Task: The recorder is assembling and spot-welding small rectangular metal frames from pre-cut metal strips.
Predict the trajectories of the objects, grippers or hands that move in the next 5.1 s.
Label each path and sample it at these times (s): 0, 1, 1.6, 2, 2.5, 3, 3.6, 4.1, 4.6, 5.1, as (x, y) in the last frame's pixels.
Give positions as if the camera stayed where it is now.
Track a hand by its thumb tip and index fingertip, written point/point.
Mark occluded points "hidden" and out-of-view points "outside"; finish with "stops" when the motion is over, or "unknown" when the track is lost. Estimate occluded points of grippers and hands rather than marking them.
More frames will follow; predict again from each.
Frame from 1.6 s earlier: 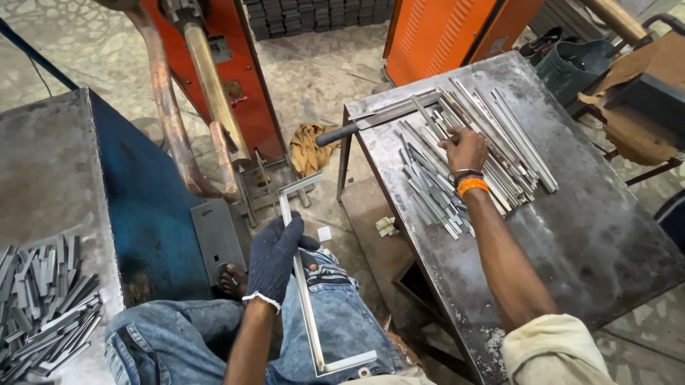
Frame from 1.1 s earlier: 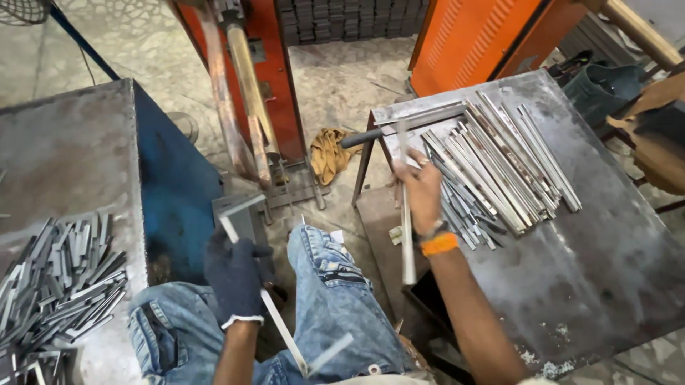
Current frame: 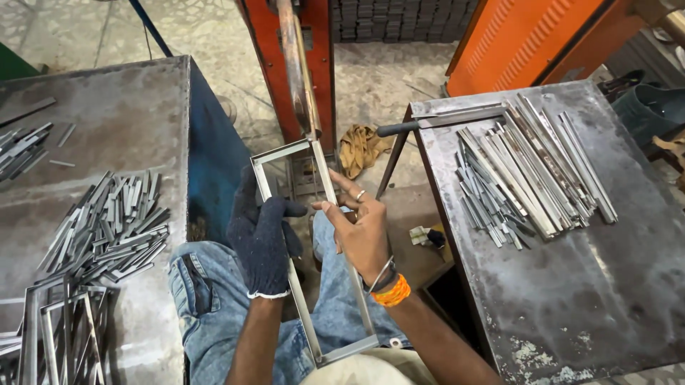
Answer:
rectangular metal frame: (312, 248) (310, 247) (324, 239) (402, 160) (401, 159) (406, 160) (402, 161) (392, 179) (291, 231) (248, 218)
left hand: (277, 201)/(255, 166) (276, 193)/(261, 160) (286, 196)/(261, 166) (347, 223)/(320, 195) (321, 156)/(313, 141) (320, 155)/(316, 145) (320, 158)/(314, 144) (291, 176)/(290, 152) (334, 196)/(335, 184) (223, 171)/(258, 202)
right hand: (325, 205)/(328, 171) (319, 203)/(324, 167) (329, 192)/(335, 159) (368, 150)/(361, 145) (360, 149)/(342, 136) (356, 149)/(341, 138) (357, 152)/(336, 138) (345, 168)/(335, 158) (326, 177)/(321, 155) (340, 192)/(347, 162)

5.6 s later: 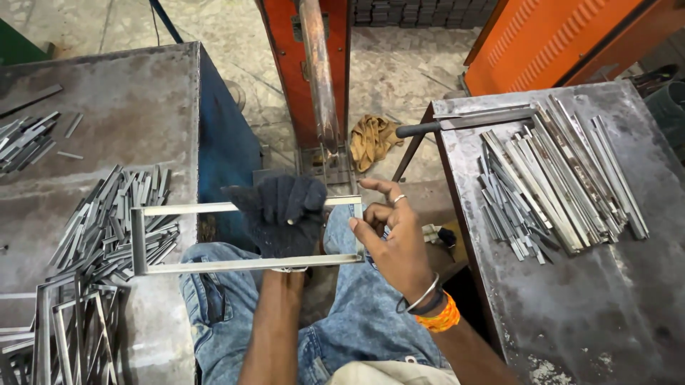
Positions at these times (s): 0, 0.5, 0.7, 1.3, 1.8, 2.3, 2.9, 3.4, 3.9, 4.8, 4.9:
rectangular metal frame: (248, 235) (218, 237) (213, 241) (231, 230) (231, 225) (220, 216) (230, 210) (224, 220) (177, 256) (51, 359) (51, 359)
left hand: (235, 191)/(269, 221) (231, 181)/(267, 216) (228, 181)/(263, 214) (227, 176)/(261, 209) (224, 163)/(257, 200) (224, 153)/(256, 189) (230, 151)/(261, 188) (222, 152)/(256, 192) (156, 269)/(140, 291) (137, 282)/(138, 285) (143, 284)/(143, 288)
right hand: (352, 222)/(361, 185) (338, 231)/(349, 188) (333, 232)/(348, 184) (343, 215)/(362, 180) (334, 193)/(336, 173) (331, 186)/(333, 160) (339, 181)/(341, 157) (338, 187)/(345, 153) (288, 256)/(297, 256) (326, 264)/(332, 265) (331, 265)/(338, 267)

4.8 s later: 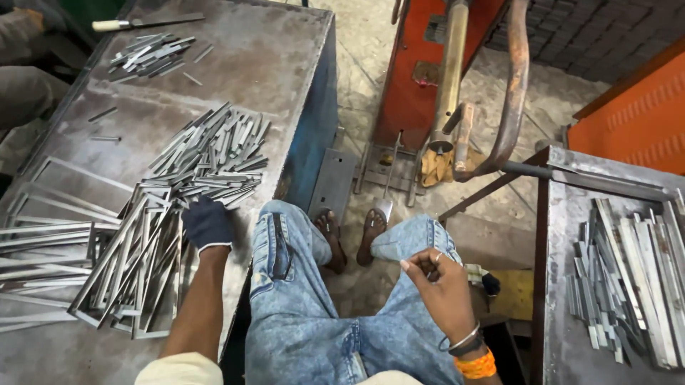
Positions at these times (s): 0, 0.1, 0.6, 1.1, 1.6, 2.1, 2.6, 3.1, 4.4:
short metal strip: hidden hidden (255, 174) (297, 182) (351, 192) (423, 206) (451, 188) (449, 186) (441, 189)
long metal strip: hidden hidden hidden hidden (644, 269) (575, 250) (563, 215) (570, 217) (550, 224)
left hand: (217, 210)/(216, 213) (221, 214)/(219, 217) (258, 180)/(250, 189) (437, 245)/(436, 223) (432, 233)/(436, 220) (426, 213)/(421, 194) (455, 195)/(449, 162) (457, 191)/(452, 171) (444, 195)/(420, 148)
right hand: (405, 265)/(410, 268) (408, 268)/(412, 272) (452, 253)/(456, 254) (612, 263)/(612, 263) (632, 259)/(638, 257) (579, 243)/(578, 231) (502, 200)/(507, 185) (504, 199)/(509, 184) (503, 207)/(495, 188)

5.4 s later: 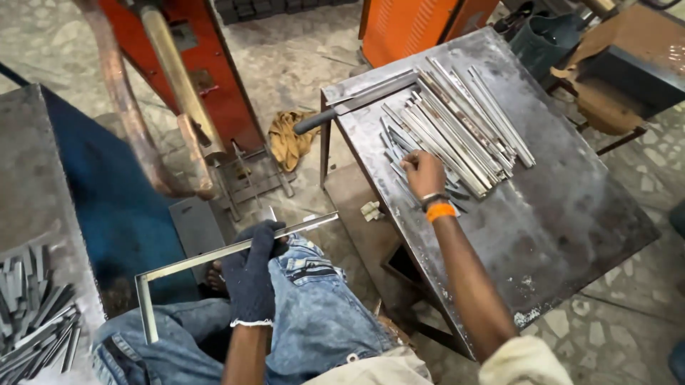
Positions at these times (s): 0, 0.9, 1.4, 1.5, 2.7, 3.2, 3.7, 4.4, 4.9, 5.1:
rectangular metal frame: (236, 248) (239, 248) (208, 256) (194, 256) (96, 283) (86, 271) (105, 271) (157, 292) (261, 284) (265, 290)
short metal strip: hidden hidden (393, 153) (348, 187) (226, 210) (225, 199) (234, 209) hidden hidden hidden
left hand: (264, 230)/(275, 226) (271, 232)/(281, 229) (236, 233)/(247, 228) (219, 235)/(232, 227) (108, 260)/(123, 254) (98, 246)/(121, 234) (121, 247)/(140, 239) (193, 258)/(160, 246) (269, 243)/(277, 241) (269, 239)/(278, 233)
right hand: (400, 161)/(404, 159) (398, 157)/(402, 153) (381, 149)/(395, 141) (345, 185)/(348, 172) (218, 214)/(220, 195) (217, 204)/(221, 187) (225, 213)/(231, 191) (259, 230)/(267, 190) (409, 148)/(413, 147) (431, 152)/(433, 152)

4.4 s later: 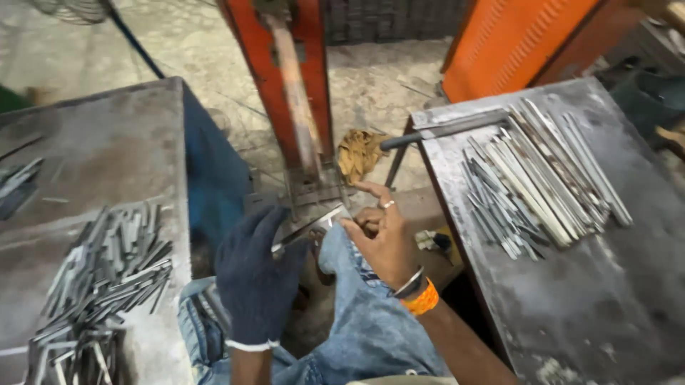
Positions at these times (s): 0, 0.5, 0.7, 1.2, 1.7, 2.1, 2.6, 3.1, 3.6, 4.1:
rectangular metal frame: (273, 248) (333, 270) (336, 276) (329, 272) (329, 276) (291, 285) (277, 301) (320, 290) (318, 288) (347, 276)
long rust-spotted metal strip: hidden hidden hidden hidden (533, 179) (504, 188) (369, 273) (350, 270) (348, 273) hidden
left hand: (307, 226)/(280, 210) (349, 233)/(353, 235) (350, 230)/(354, 227) (339, 229)/(342, 226) (339, 234)/(344, 240) (281, 240)/(279, 229) (261, 255)/(230, 214) (287, 248)/(258, 210) (285, 245)/(262, 207) (313, 253)/(276, 223)
right hand: (346, 219)/(361, 184) (486, 174)/(490, 174) (505, 183)/(508, 183) (506, 185)/(508, 185) (533, 181)/(536, 179) (494, 187)/(498, 174) (355, 262)/(354, 218) (339, 266)/(336, 223) (338, 266)/(337, 224) (361, 259)/(361, 217)

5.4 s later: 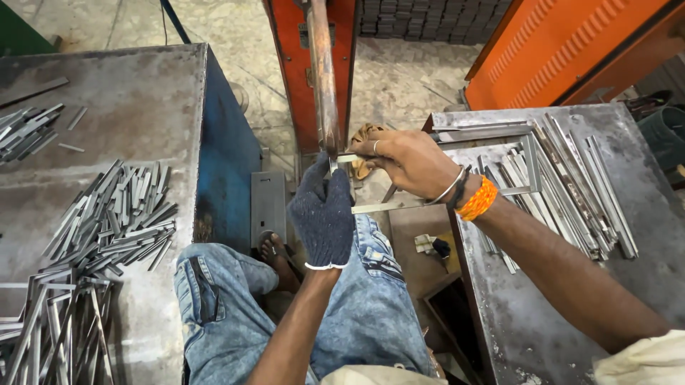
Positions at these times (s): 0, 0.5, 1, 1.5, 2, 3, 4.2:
rectangular metal frame: (437, 173) (435, 174) (391, 220) (264, 242) (247, 239) (234, 207) (243, 208)
left hand: (339, 171)/(335, 159) (342, 172)/(332, 157) (362, 216)/(359, 203) (306, 203)/(318, 191) (229, 181)/(263, 209) (236, 136)/(257, 174) (243, 143)/(263, 181)
right hand: (370, 165)/(352, 150) (373, 163)/(357, 149) (344, 196)/(330, 185) (394, 204)/(396, 184) (355, 210)/(359, 189) (341, 178)/(344, 171) (344, 184)/(350, 175)

